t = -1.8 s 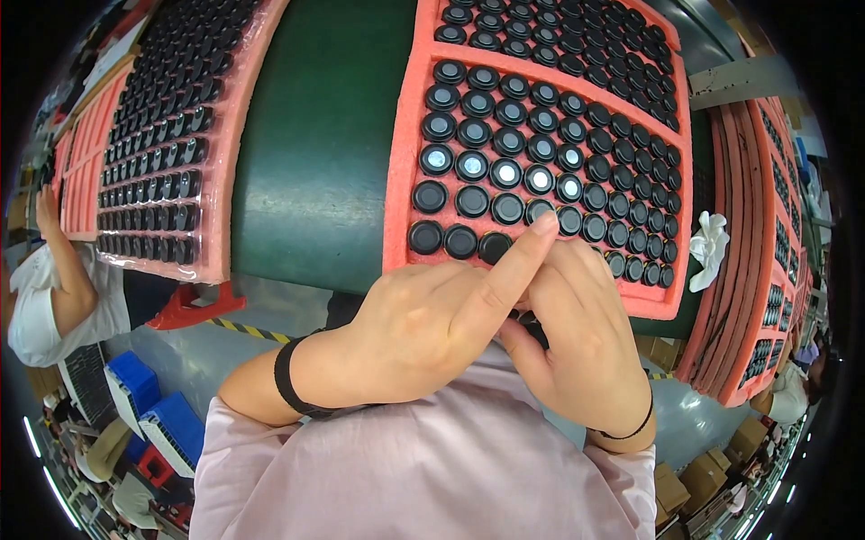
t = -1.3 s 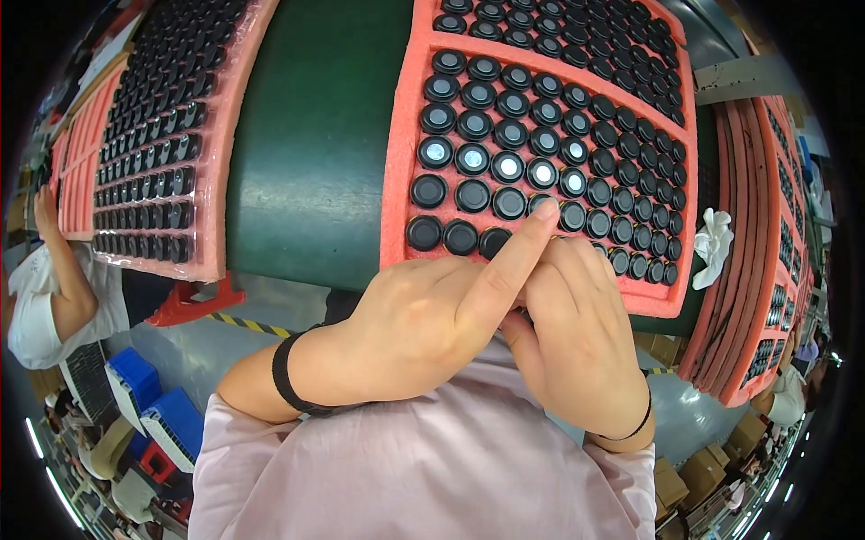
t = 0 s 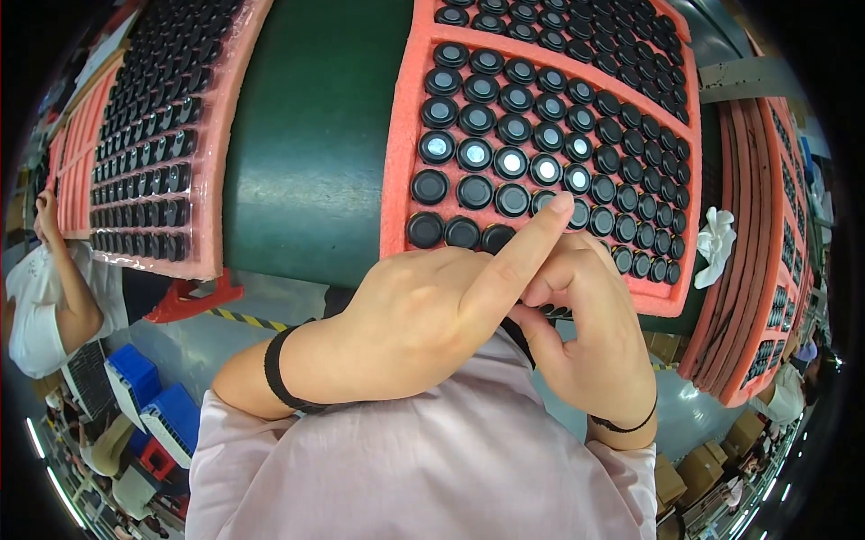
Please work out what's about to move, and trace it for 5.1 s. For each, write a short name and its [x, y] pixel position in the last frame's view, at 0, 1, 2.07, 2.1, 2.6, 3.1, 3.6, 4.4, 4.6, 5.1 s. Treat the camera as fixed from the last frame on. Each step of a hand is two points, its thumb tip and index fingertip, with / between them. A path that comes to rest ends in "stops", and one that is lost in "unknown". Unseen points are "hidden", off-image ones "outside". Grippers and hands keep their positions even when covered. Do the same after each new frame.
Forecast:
clear sheet of black dot stickers: [538, 313] [539, 309] [463, 238] [460, 232] [452, 210] [461, 212] [465, 218] [505, 220] stops
round black sticker: hidden hidden [443, 121] [442, 121] [442, 127] [440, 125] [438, 121] [471, 149] stops
left hand: [481, 302]/[550, 201] [477, 297]/[553, 199] [408, 262]/[413, 211] [406, 258]/[409, 207] [412, 235]/[385, 203] [422, 237]/[394, 204] [421, 243]/[396, 207] [465, 240]/[437, 204] [466, 241]/[438, 203] [463, 247]/[442, 206]
right hand: [522, 306]/[531, 291] [518, 301]/[532, 286] [435, 122]/[433, 91] [432, 121]/[429, 90] [427, 125]/[421, 96] [429, 125]/[422, 95] [432, 120]/[422, 89] [481, 124]/[490, 119] stops

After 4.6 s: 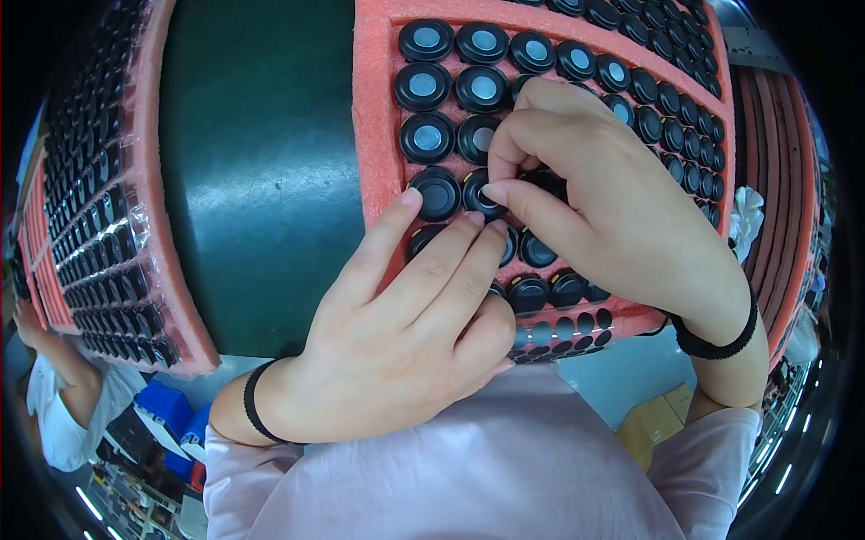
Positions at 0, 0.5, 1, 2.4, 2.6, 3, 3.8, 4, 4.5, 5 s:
clear sheet of black dot stickers: [549, 333] [548, 338] [552, 341] [584, 360] [581, 359] [571, 359] [583, 358] [588, 366] [584, 367] [579, 370]
left hand: [498, 355]/[458, 320] [494, 360]/[464, 325] [497, 364]/[470, 325] [544, 369]/[560, 339] [542, 378]/[555, 345] [537, 387]/[540, 349] [525, 372]/[546, 340] [523, 377]/[544, 357] [530, 375]/[556, 350] [532, 378]/[553, 354]
right hand: [512, 183]/[523, 175] [512, 188]/[523, 177] [535, 180]/[545, 167] [596, 356]/[622, 342] [594, 365]/[623, 348] [579, 373]/[615, 354] [596, 363]/[622, 348] [601, 358]/[624, 361] [611, 338]/[634, 359] [594, 342]/[638, 364]

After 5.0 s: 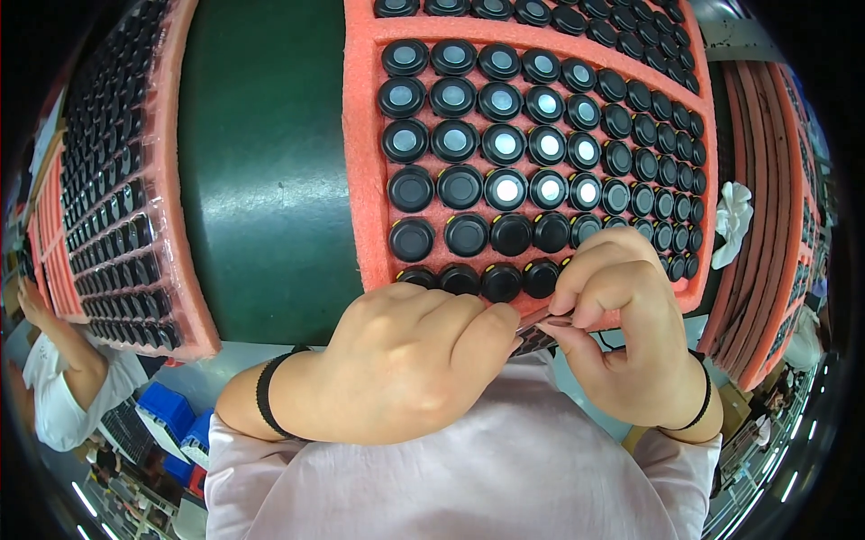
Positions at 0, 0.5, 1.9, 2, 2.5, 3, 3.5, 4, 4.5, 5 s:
clear sheet of black dot stickers: [532, 333] [528, 334] [541, 313] [541, 312] [535, 319] [514, 305] [535, 314] stops
round black sticker: hidden hidden hidden hidden [548, 318] [525, 345] [506, 193] [504, 188] stops
round black sticker: [560, 323] [575, 342] [582, 349] [580, 347] [573, 379] [544, 404] [529, 171] [521, 165] [518, 170] [518, 155]
left hand: [493, 346]/[504, 316] [486, 340]/[490, 318] [491, 332]/[505, 296] [491, 332]/[505, 296] [493, 339]/[499, 304] [467, 335]/[444, 299] [481, 337]/[475, 286] [482, 329]/[473, 286] stops
right hand: [551, 312]/[580, 318] [547, 312]/[591, 333] [544, 311]/[591, 359] [549, 309]/[598, 351] [546, 319]/[599, 359] [535, 347]/[579, 391] [521, 195]/[536, 156] [515, 185]/[532, 153] [513, 187]/[529, 153] [514, 181]/[526, 141]

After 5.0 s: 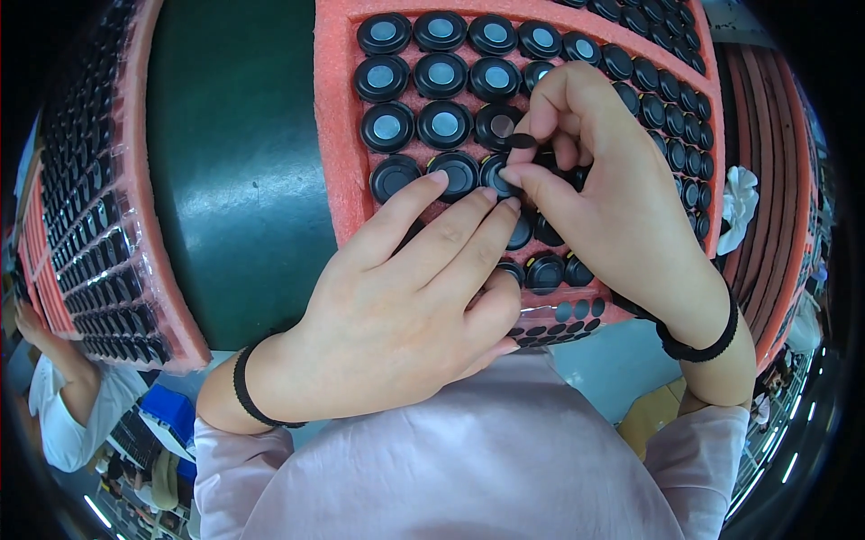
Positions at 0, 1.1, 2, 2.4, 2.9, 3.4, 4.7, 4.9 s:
clear sheet of black dot stickers: [549, 321] [597, 319] [603, 329] [620, 342] [655, 359] [648, 355] [614, 294] [616, 293]
round black sticker: [520, 140] hidden [554, 173] stops
left hand: [488, 340]/[475, 298] [540, 337]/[539, 291] [546, 346]/[547, 299] [556, 370]/[584, 313] [593, 371]/[618, 342] [600, 361]/[624, 333] [564, 307]/[578, 260] [567, 304]/[579, 257]

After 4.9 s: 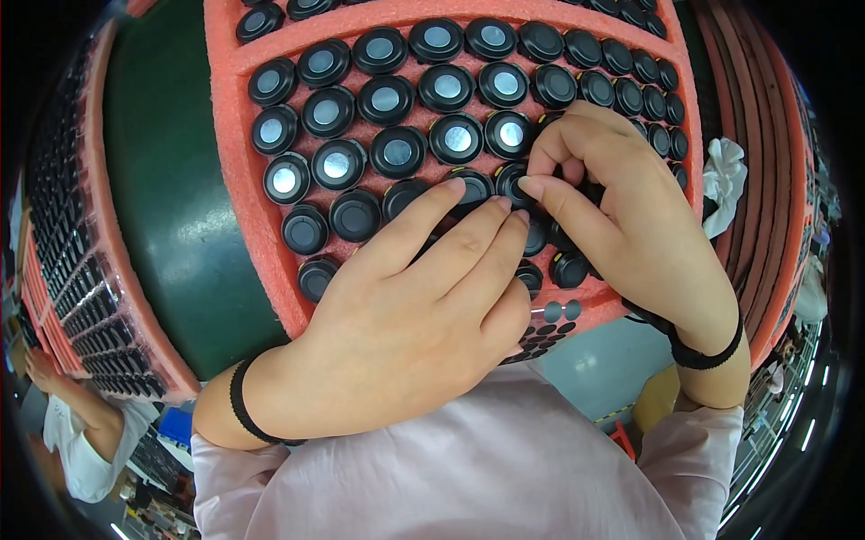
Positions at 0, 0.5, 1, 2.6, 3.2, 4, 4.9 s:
clear sheet of black dot stickers: [541, 329] [538, 333] [540, 337] [375, 483] [301, 457] [271, 358] hidden
left hand: [487, 342]/[487, 296] [482, 343]/[489, 299] [485, 348]/[494, 301] [344, 475]/[314, 464] [289, 448]/[246, 418] [266, 358]/[228, 313] unknown
right hand: [540, 184]/[550, 171] [536, 185]/[547, 172] [556, 183]/[555, 167] [419, 471]/[386, 497] [355, 444]/[293, 462] [231, 199]/[234, 182] [244, 194]/[241, 178]

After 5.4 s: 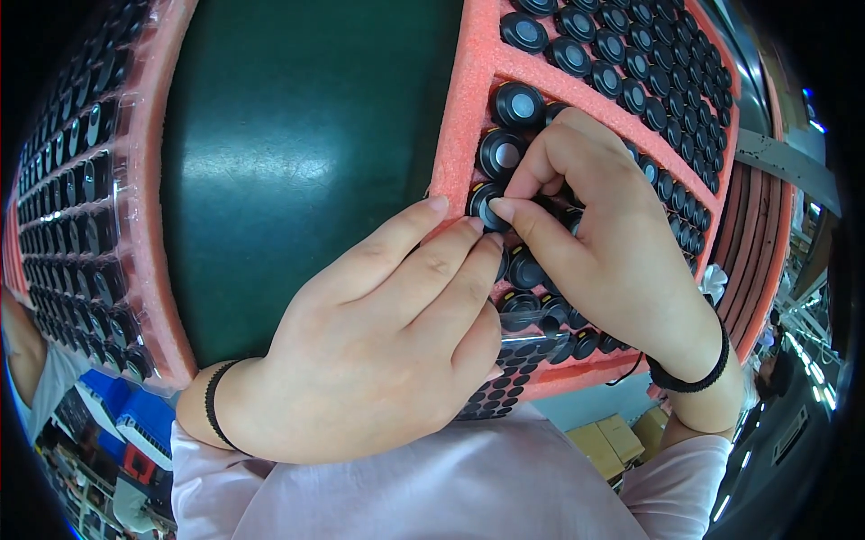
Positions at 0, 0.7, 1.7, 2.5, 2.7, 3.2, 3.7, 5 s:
clear sheet of black dot stickers: hidden [521, 369] [525, 369] [539, 384] [540, 383] [540, 383] [539, 386] [622, 470]
round black sticker: hidden hidden [582, 362] [567, 221] [563, 221] [559, 222] [560, 222] [691, 344]
right hand: [517, 203]/[535, 189] [576, 319]/[585, 291] [589, 368]/[600, 354] [577, 222]/[587, 213] [573, 218]/[582, 210] [570, 216]/[579, 208] [570, 214]/[581, 206] [642, 468]/[670, 436]

